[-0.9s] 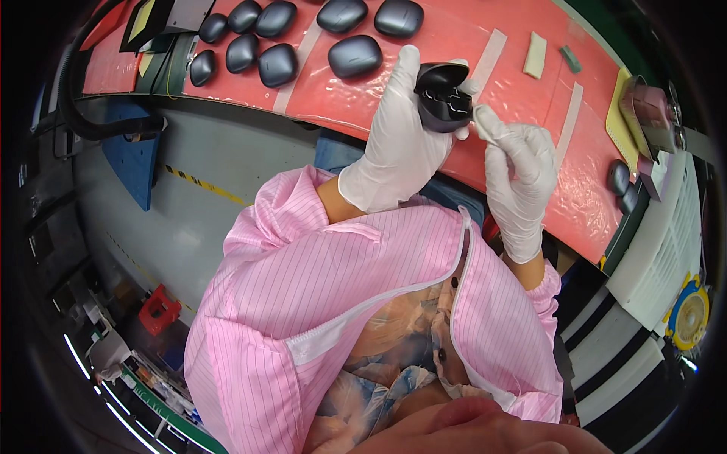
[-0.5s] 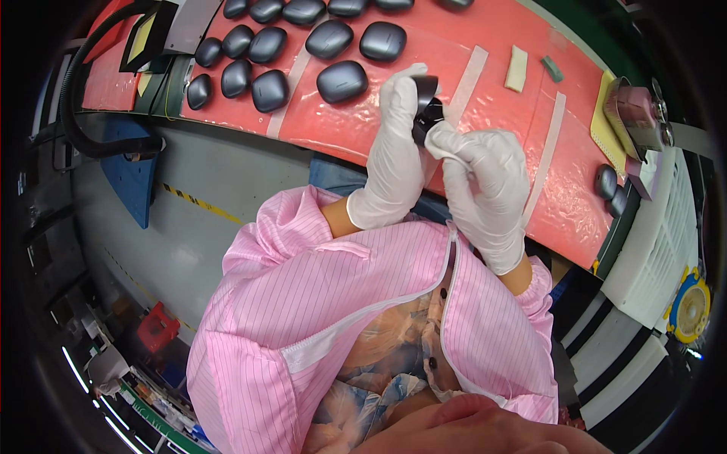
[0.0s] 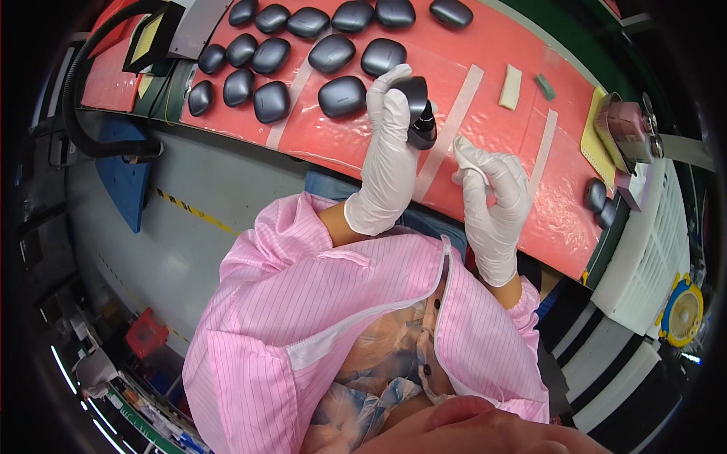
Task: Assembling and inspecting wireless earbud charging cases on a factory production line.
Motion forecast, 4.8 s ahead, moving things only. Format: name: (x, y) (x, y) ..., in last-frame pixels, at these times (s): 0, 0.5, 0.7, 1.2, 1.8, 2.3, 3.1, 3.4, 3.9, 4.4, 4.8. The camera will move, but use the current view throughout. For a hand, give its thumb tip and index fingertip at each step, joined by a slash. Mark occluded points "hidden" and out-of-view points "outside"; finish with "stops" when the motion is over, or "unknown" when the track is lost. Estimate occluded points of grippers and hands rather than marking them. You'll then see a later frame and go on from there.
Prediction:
dark gray earbud charging case: (416, 112) (407, 110) (414, 107) (227, 157) (188, 154) (316, 155) (381, 151) (385, 177) (373, 189) (387, 175) (371, 175)
small white wiping cloth: (467, 161) (437, 148) (451, 143) (479, 137) (482, 137) (342, 144) (459, 144) (467, 151) (472, 149) (423, 179) (460, 169)
left hand: (379, 94)/(410, 75) (398, 97)/(396, 71) (376, 92)/(405, 71) (204, 147)/(226, 145) (167, 157)/(184, 143) (277, 109)/(340, 117) (345, 107)/(403, 137) (342, 132)/(420, 150) (289, 180)/(428, 160) (389, 184)/(415, 151) (315, 145)/(416, 140)
right hand: (465, 170)/(461, 151) (442, 157)/(436, 146) (458, 155)/(450, 133) (479, 146)/(478, 127) (477, 144)/(473, 127) (368, 154)/(335, 142) (469, 152)/(459, 142) (474, 155)/(470, 140) (482, 154)/(477, 140) (434, 186)/(416, 174) (472, 170)/(465, 153)

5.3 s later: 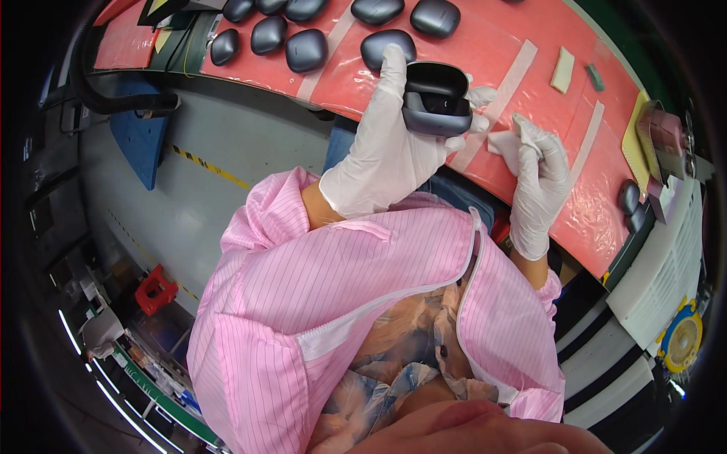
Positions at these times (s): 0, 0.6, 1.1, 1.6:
dark gray earbud charging case: (436, 100) (445, 106) (459, 115) (461, 110)
small white wiping cloth: (509, 142) (561, 116) (516, 112) (486, 113)
left hand: (383, 49)/(464, 78) (443, 78)/(471, 78) (453, 77)/(490, 87) (448, 60)/(490, 85)
right hand: (523, 139)/(517, 120) (549, 124)/(548, 109) (502, 132)/(496, 112) (496, 133)/(492, 102)

